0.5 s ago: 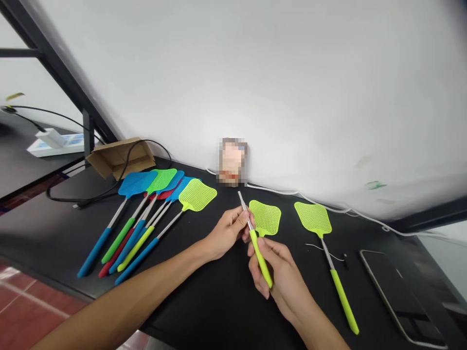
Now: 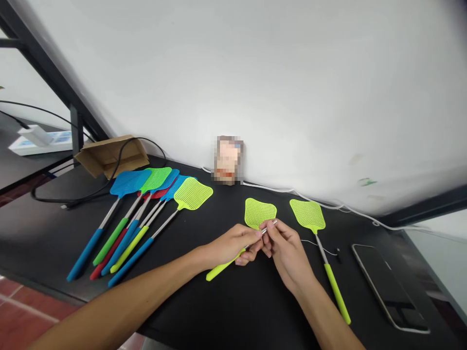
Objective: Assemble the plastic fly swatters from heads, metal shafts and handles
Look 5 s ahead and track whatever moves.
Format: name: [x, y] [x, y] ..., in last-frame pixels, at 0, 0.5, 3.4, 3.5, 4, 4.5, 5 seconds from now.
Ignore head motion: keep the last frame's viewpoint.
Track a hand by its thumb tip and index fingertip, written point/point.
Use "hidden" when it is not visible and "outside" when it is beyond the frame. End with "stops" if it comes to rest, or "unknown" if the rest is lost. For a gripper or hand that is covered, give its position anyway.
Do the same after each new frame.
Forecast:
lime green handle: [223, 265] [217, 272] [250, 268] [250, 268] [250, 268] [250, 268] [250, 260]
telescopic metal shaft: [263, 231] [294, 236] [270, 238] [270, 238] [270, 238] [270, 238] [266, 241]
left hand: [264, 227]/[254, 248] [270, 243]/[254, 260] [216, 220]/[223, 202] [242, 199]/[245, 195] [251, 211]/[254, 198] [253, 222]/[257, 205] [259, 254]/[251, 257]
right hand: [268, 221]/[262, 230] [330, 209]/[328, 218] unknown

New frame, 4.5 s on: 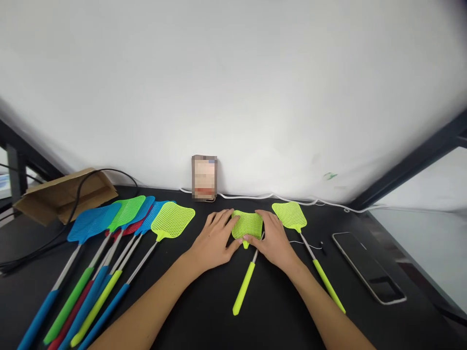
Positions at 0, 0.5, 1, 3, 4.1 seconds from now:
lime green handle: [244, 288] [243, 280] [219, 287] hidden hidden
telescopic metal shaft: [257, 251] [255, 255] [248, 254] [255, 224] [263, 234]
lime green swatter head: [247, 226] [247, 226] [244, 224] [256, 248] [256, 248]
left hand: [240, 237]/[241, 219] [251, 270]/[243, 276] [236, 263]/[223, 269] [246, 238]/[246, 256] [251, 243]/[246, 262]
right hand: [244, 234]/[254, 213] [248, 232]/[253, 215] [257, 226]/[254, 218] [337, 201]/[341, 212] [285, 212]/[278, 221]

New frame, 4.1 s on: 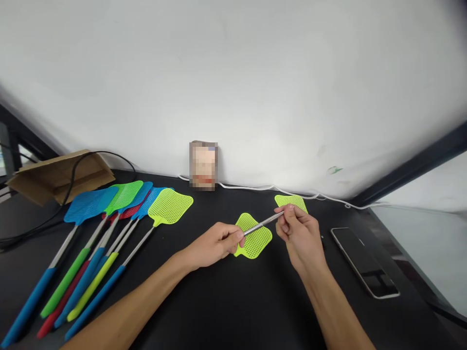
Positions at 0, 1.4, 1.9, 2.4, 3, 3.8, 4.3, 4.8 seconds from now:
telescopic metal shaft: [261, 225] [244, 210] [231, 211] [240, 233] [241, 233] [242, 234] [242, 236] [245, 239]
lime green swatter head: [253, 237] [253, 237] [249, 247] [275, 217] stops
left hand: [248, 233]/[242, 252] [237, 220]/[238, 235] [232, 215]/[238, 214] [238, 237]/[243, 245] [238, 239]/[244, 245] [239, 239]/[243, 246] [239, 239]/[245, 253] [243, 242]/[245, 258]
right hand: [285, 204]/[277, 212] [263, 212]/[256, 220] [243, 245]/[260, 232] [286, 206]/[285, 200] [290, 205]/[291, 200] stops

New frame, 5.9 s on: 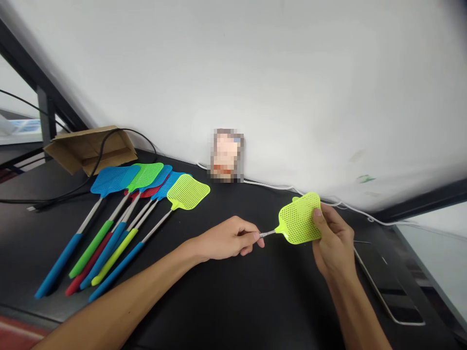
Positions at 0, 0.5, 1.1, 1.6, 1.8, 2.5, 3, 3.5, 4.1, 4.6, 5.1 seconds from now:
lime green handle: hidden [199, 240] [196, 227] [201, 230] [198, 229] [269, 254] [348, 280] [349, 286] [350, 294] stops
telescopic metal shaft: [266, 234] [261, 228] [257, 218] [263, 228] [264, 229] [262, 226] [332, 247] stops
lime green swatter head: [301, 219] [294, 221] [298, 214] [304, 225] [301, 231] [243, 174] [315, 214] stops
lime green swatter head: [188, 192] [188, 192] [188, 192] [188, 192] [188, 192] [188, 192] [188, 192] [188, 192] [241, 197] [273, 168] [318, 207]
telescopic metal shaft: [157, 227] [157, 227] [157, 227] [157, 227] [157, 227] [157, 227] [157, 227] [157, 227] [214, 254] [264, 210] [280, 235]
blue handle: [116, 271] [116, 271] [116, 271] [116, 271] [116, 271] [116, 271] [116, 271] [116, 271] [201, 261] [255, 255] [233, 280]
left hand: [265, 236]/[262, 252] [255, 230]/[253, 243] [249, 222]/[250, 223] [255, 229]/[257, 230] [253, 230]/[259, 226] [262, 221]/[269, 229] [239, 248]/[251, 245] [134, 262]/[133, 248] [209, 277]/[212, 268] [270, 217]/[272, 222] [281, 243]/[279, 250]
right hand: [315, 211]/[311, 203] [305, 216]/[307, 203] [328, 212]/[304, 200] [309, 220]/[303, 217] [303, 217]/[297, 216] [262, 257]/[259, 247] [338, 266]/[339, 269] [296, 249]/[296, 241] [261, 236]/[250, 243] [261, 235]/[252, 249] [285, 220]/[275, 221]

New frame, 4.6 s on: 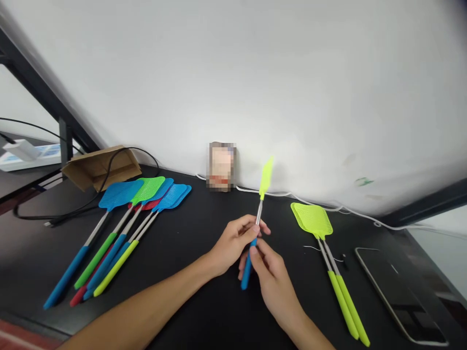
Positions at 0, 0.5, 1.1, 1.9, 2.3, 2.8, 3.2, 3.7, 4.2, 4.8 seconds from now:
lime green swatter head: [267, 176] [314, 213] [326, 203] [329, 189] [293, 190] [253, 205] [245, 204] [232, 192] [246, 210] [230, 193]
telescopic metal shaft: [258, 218] [275, 243] [285, 230] [294, 240] [270, 251] [251, 284] [266, 280] [265, 264] [275, 282] [284, 248]
blue handle: [249, 264] [225, 290] [270, 242] [250, 236] [246, 235] [242, 251] stops
left hand: [263, 225]/[267, 230] [274, 251]/[274, 259] [272, 242]/[271, 251] [254, 237]/[251, 237] [251, 233]/[252, 233] [257, 221]/[266, 241] [252, 219]/[263, 234] [242, 210]/[253, 221] [259, 228]/[255, 245] [230, 203]/[229, 208]
right hand: [253, 244]/[246, 258] [278, 228]/[270, 229] [284, 225]/[276, 235] [303, 218]/[295, 230] [275, 230]/[269, 244] [258, 248]/[246, 262] [258, 252]/[252, 264] [256, 251]/[251, 265] [262, 243]/[257, 257] [276, 238]/[273, 248]

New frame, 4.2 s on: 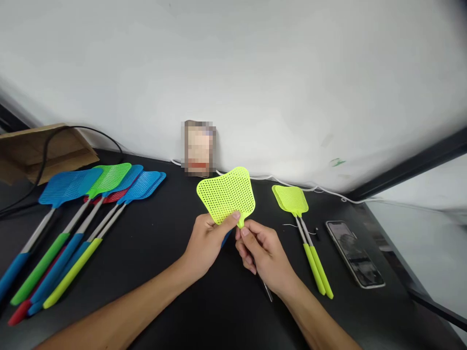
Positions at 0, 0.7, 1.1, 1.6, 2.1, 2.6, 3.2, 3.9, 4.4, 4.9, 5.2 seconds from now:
lime green swatter head: [227, 195] [209, 178] [219, 197] [215, 200] stops
telescopic metal shaft: [256, 265] [265, 231] [270, 252] [237, 243] [237, 243] [237, 243] [237, 243] [243, 219] [258, 205] [290, 203] [288, 204]
blue handle: [226, 238] [226, 238] [226, 238] [226, 238] [218, 222] [222, 226] [221, 224] [233, 219] [236, 226] [229, 227] [228, 228]
left hand: [240, 213]/[236, 231] [209, 189]/[208, 195] [215, 204]/[197, 223] [233, 228]/[213, 233] [225, 228]/[214, 235] [229, 231]/[215, 238] [233, 216]/[221, 236] [227, 221]/[228, 231] [229, 226]/[234, 234] [240, 224]/[238, 228] [240, 224]/[238, 227]
right hand: [244, 228]/[239, 242] [258, 221]/[254, 231] [259, 211]/[259, 212] [259, 206]/[258, 200] [240, 223]/[251, 237] [239, 227]/[247, 241] [246, 220]/[244, 209] [248, 223]/[250, 230] [258, 209]/[253, 214] [287, 202]/[278, 204] [283, 203]/[275, 204]

